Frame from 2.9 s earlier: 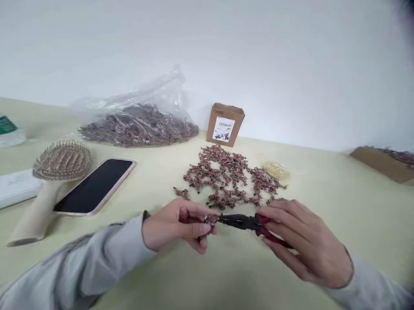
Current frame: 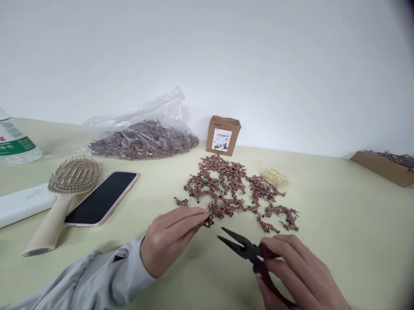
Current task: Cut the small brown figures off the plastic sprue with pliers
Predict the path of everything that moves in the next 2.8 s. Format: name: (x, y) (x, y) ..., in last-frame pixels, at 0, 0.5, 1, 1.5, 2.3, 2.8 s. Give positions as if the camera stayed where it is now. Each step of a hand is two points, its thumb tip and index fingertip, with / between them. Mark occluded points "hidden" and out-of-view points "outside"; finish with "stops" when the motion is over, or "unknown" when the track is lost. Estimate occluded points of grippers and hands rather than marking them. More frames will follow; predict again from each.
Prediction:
red-handled pliers: (256, 256) (244, 238) (250, 235) (237, 244) stops
left hand: (200, 225)/(213, 219) (202, 228)/(213, 222) (205, 212)/(214, 210) (211, 237)/(204, 220) (211, 236)/(202, 215) (210, 235)/(200, 218)
right hand: (265, 268)/(260, 268) (251, 252)/(245, 244) (256, 251)/(250, 241) (245, 265)/(239, 263) (247, 265)/(243, 264) (245, 262)/(239, 258)

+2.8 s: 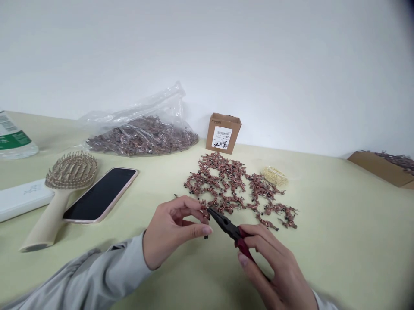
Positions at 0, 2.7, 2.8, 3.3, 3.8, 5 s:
red-handled pliers: (239, 239) hidden (227, 255) stops
small brown plastic figure: hidden hidden hidden hidden (215, 205) (199, 199)
left hand: (211, 232)/(200, 215) (211, 169)/(210, 166) (207, 174)/(208, 170) (207, 163)/(207, 164) (217, 209)/(216, 199) (202, 191)/(211, 200)
right hand: (245, 258)/(239, 255) (239, 241)/(235, 237) (254, 201)/(250, 198) (269, 165)/(271, 163) (277, 166)/(278, 165) (283, 164)/(282, 166)

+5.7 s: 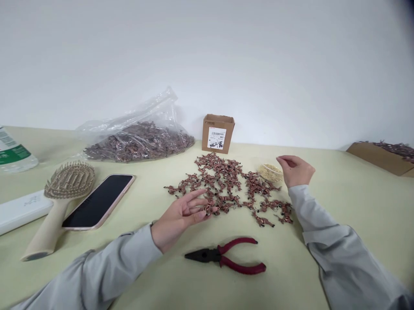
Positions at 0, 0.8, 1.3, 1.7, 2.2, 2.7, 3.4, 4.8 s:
left hand: (210, 213)/(209, 191) (213, 216)/(215, 207) (213, 215)/(217, 206) (213, 215)/(218, 205) (213, 214)/(219, 206) (212, 213)/(218, 207) (210, 211)/(216, 206) (202, 200)/(213, 199)
right hand: (278, 158)/(278, 159) (218, 206)/(219, 200) (215, 205)/(215, 203) (215, 207)/(220, 204) (215, 208)/(221, 207) (216, 206)/(220, 207) (223, 205)/(207, 207) (218, 207)/(213, 206)

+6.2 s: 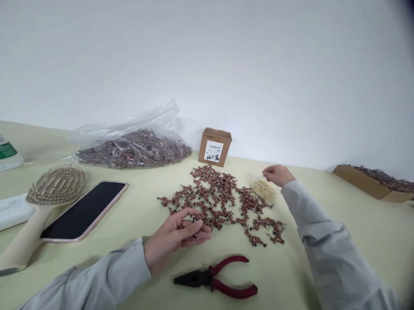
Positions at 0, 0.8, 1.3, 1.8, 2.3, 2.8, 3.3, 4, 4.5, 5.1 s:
left hand: (203, 221)/(202, 218) (199, 217)/(198, 209) (200, 219)/(199, 211) (201, 220)/(200, 214) (201, 221)/(201, 216) stops
right hand: (259, 171)/(259, 171) (264, 181)/(263, 180) (269, 177)/(268, 178) (267, 178)/(270, 181) (270, 178)/(269, 181) (271, 180)/(270, 180) (271, 181)/(270, 179) (273, 180)/(272, 181) (277, 179)/(275, 179) (279, 176)/(277, 175)

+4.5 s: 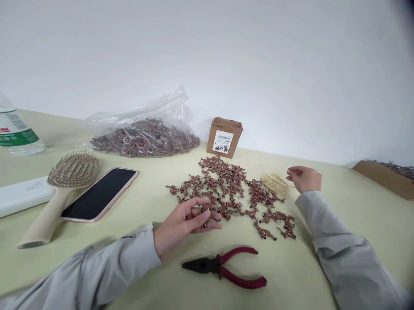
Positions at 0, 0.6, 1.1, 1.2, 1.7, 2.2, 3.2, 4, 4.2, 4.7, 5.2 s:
small brown plastic figure: (206, 213) (206, 212) (208, 214) (209, 215) (213, 220) stops
thin gold metal pin: (289, 178) (291, 185) (265, 193) (261, 194) (216, 208) (215, 210) stops
left hand: (212, 212)/(211, 206) (211, 211)/(210, 207) (213, 214)/(210, 211) (214, 215)/(212, 213) (218, 220)/(215, 220) (221, 224)/(211, 222) (220, 224)/(212, 222) stops
right hand: (290, 172)/(288, 172) (293, 169)/(290, 168) (274, 170)/(275, 172) (262, 179)/(261, 179) (222, 210)/(218, 212) (220, 211)/(217, 213) (223, 212)/(217, 214) (222, 213)/(217, 218) (221, 213)/(216, 218) (220, 215)/(213, 220) (220, 213)/(215, 215)

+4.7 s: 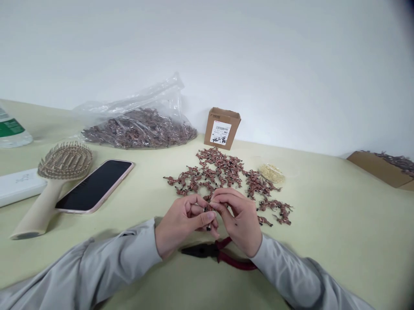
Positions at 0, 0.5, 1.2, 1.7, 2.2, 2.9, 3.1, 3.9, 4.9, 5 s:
red-handled pliers: (217, 250) (217, 250) (217, 250) (219, 254) (258, 266) (250, 212) (243, 207) stops
left hand: (219, 215)/(211, 214) (218, 212)/(211, 212) (213, 206)/(207, 203) (214, 207)/(208, 203) (213, 206)/(209, 205) (214, 207)/(208, 206) (213, 206)/(207, 205) (217, 209)/(210, 207) stops
right hand: (218, 204)/(210, 208) (217, 201)/(212, 203) (230, 197)/(226, 195) (233, 279)/(234, 264) (277, 275)/(267, 277) (258, 224)/(255, 218) (250, 219)/(248, 215) (250, 224)/(246, 218) stops

